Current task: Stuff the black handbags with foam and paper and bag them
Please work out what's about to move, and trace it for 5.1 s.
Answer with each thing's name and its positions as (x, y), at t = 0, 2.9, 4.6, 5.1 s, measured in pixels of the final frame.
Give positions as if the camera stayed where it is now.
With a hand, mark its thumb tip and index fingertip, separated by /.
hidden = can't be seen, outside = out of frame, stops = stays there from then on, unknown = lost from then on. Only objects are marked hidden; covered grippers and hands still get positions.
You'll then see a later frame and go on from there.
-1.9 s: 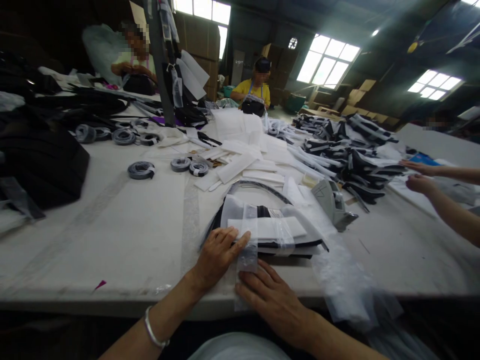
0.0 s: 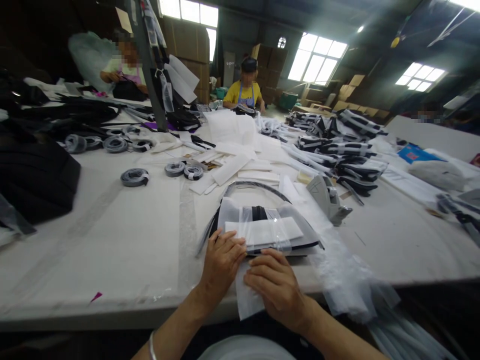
black handbag wrapped in foam and plastic: (263, 228) (257, 226) (253, 229) (244, 228)
clear plastic wrapping strip: (246, 262) (245, 223) hidden hidden
left hand: (244, 249)/(248, 251) (250, 250)/(257, 240) (203, 197)/(207, 195) (211, 167)/(207, 161)
right hand: (256, 280)/(243, 282) (348, 221)/(356, 227) (243, 239)/(235, 209) (238, 235)/(227, 220)

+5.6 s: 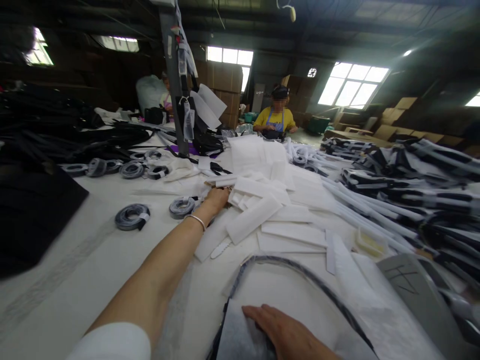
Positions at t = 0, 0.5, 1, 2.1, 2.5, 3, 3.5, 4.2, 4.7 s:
black handbag wrapped in foam and plastic: (270, 342) outside outside outside outside stops
bunch of brown and white hang tags: (220, 192) (196, 260) (191, 266) (193, 238) (187, 240) stops
single hang tag with string: hidden hidden (246, 281) (251, 263) (245, 241) (328, 282) (340, 333) (334, 334) outside
white foam strip: (212, 238) (212, 238) (212, 238) (212, 238) (183, 292) (258, 203) (288, 242) hidden hidden
left hand: (233, 199)/(231, 191) (154, 257)/(183, 237) (182, 276)/(186, 270) (201, 246)/(200, 229) (196, 329)/(199, 291) (235, 232)/(244, 207) (317, 305)/(304, 316) (288, 341)/(275, 335) (291, 321)/(269, 326)
right hand: outside/(241, 313) outside/(247, 307) outside/(247, 297) (251, 258)/(248, 260) (258, 240)/(268, 253) (315, 265)/(306, 267) (337, 309)/(320, 317) (328, 322)/(328, 335) (272, 356)/(258, 301)

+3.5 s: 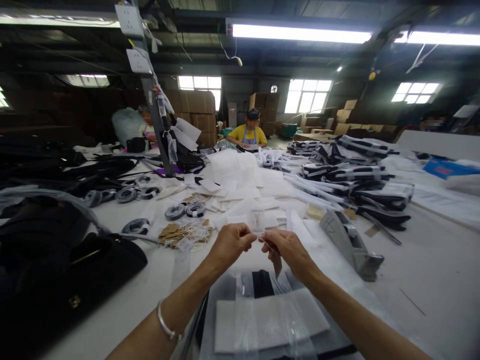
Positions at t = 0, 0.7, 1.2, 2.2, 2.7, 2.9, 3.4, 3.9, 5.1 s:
black handbag wrapped in foam and plastic: (266, 315) (266, 315) (266, 315) (266, 315) (266, 315) (266, 315) (266, 315) (266, 315) (255, 303)
single hang tag with string: (269, 245) (266, 248) (234, 255) (229, 257) (232, 257) (220, 248) (206, 247) (209, 254) (182, 276)
left hand: (256, 235)/(251, 243) (238, 248)/(235, 252) (236, 235)/(229, 245) (221, 250)/(224, 247) (210, 256)/(211, 256) (207, 250)/(207, 253) (205, 240)/(208, 245) (214, 252)/(216, 244) (186, 284)/(185, 289)
right hand: (264, 233)/(260, 243) (267, 246)/(270, 255) (225, 245)/(225, 239) (217, 255)/(221, 261) (223, 253)/(226, 247) (220, 243)/(224, 243) (206, 251)/(211, 247) (208, 257)/(217, 252) (211, 266)/(209, 267)

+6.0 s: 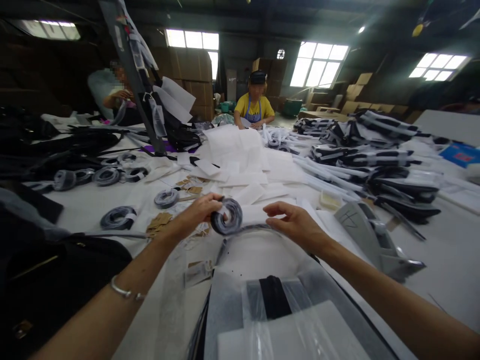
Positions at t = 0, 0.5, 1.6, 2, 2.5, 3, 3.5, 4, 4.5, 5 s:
black handbag wrapped in foam and plastic: (274, 325) (276, 322) (275, 315) (275, 313) (276, 313) (269, 314) (269, 314) (269, 314) (271, 316) (274, 315)
coiled strap in plastic: (227, 216) (248, 246) (246, 247) (246, 248) (246, 249) (240, 255) (240, 255) (240, 255) (244, 251) (244, 248)
narrow white paper strip: (300, 214) (300, 214) (300, 209) (300, 207) (303, 203) (252, 240) (249, 231) (244, 236) (269, 219) (251, 249)
narrow white paper strip: hidden hidden hidden hidden hidden hidden hidden (302, 207) (306, 209) (311, 213)
left hand: (223, 205)/(226, 204) (237, 234)/(241, 224) (238, 240)/(237, 235) (238, 241)/(238, 236) (245, 236)/(245, 226) (255, 230)/(262, 229) (254, 232)/(258, 229) (250, 229)/(250, 222) (245, 240)/(243, 225) (236, 240)/(237, 235)
right hand: (268, 221)/(263, 213) (254, 240)/(248, 230) (275, 218)/(276, 219) (296, 221)/(301, 222) (303, 214)/(311, 217) (259, 253)/(266, 251) (256, 261)/(256, 254) (297, 220)/(301, 216) (256, 228)/(260, 228) (254, 258)/(252, 258)

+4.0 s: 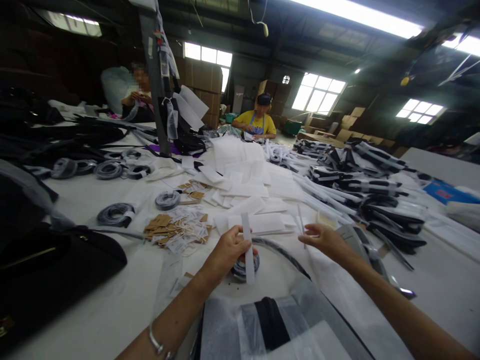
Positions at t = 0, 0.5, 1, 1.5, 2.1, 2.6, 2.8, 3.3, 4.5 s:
coiled strap in plastic: (245, 263) (245, 262) (243, 260) (243, 255) (241, 255) (244, 258) (246, 260) (245, 265) (242, 273)
narrow white paper strip: (247, 247) (274, 232) (252, 262) (257, 248) (254, 254) (254, 266) (253, 256) (253, 264) hidden
narrow white paper strip: (301, 224) (305, 228) (309, 231) stops
left hand: (255, 240)/(253, 233) (246, 252)/(245, 236) (236, 251)/(237, 246) (234, 246)/(238, 241) (234, 247)/(239, 242) (238, 246)/(243, 244) (238, 246)/(245, 239) (245, 237)/(245, 253) unknown
right hand: (297, 237)/(301, 233) (262, 240)/(264, 241) (255, 271)/(253, 271) (253, 252)/(257, 253) (249, 261)/(253, 261) (251, 254)/(249, 257) (249, 249)/(247, 252) (247, 253)/(244, 254) (240, 260)/(240, 263)

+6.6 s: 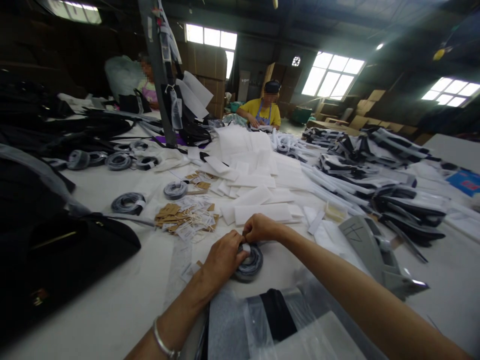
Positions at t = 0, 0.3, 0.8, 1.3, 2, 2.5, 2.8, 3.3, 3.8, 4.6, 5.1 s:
black handbag wrapped in foam and plastic: (277, 324) (278, 327) (284, 337) (288, 343) (278, 330) (285, 349) (283, 356) outside outside (287, 357) outside
piece of clear tape: hidden hidden hidden hidden (411, 277) (431, 316) (262, 247) (249, 246) hidden hidden hidden
left hand: (243, 251)/(246, 245) (242, 250)/(242, 243) (242, 249)/(244, 242) (240, 248)/(244, 243) (243, 246)/(242, 242) (243, 251)/(244, 244) (243, 251)/(244, 244) (243, 251)/(242, 244) (241, 250)/(242, 244) (242, 251)/(242, 232) (246, 248)/(239, 223)
right hand: (248, 240)/(247, 242) (249, 240)/(244, 243) (249, 255)/(247, 248) (322, 245)/(306, 230) (408, 266)/(408, 267) (422, 299)/(417, 299) (260, 254)/(263, 232) (249, 255)/(254, 249) (248, 251)/(252, 247) (248, 253)/(231, 233) (252, 249)/(247, 230)

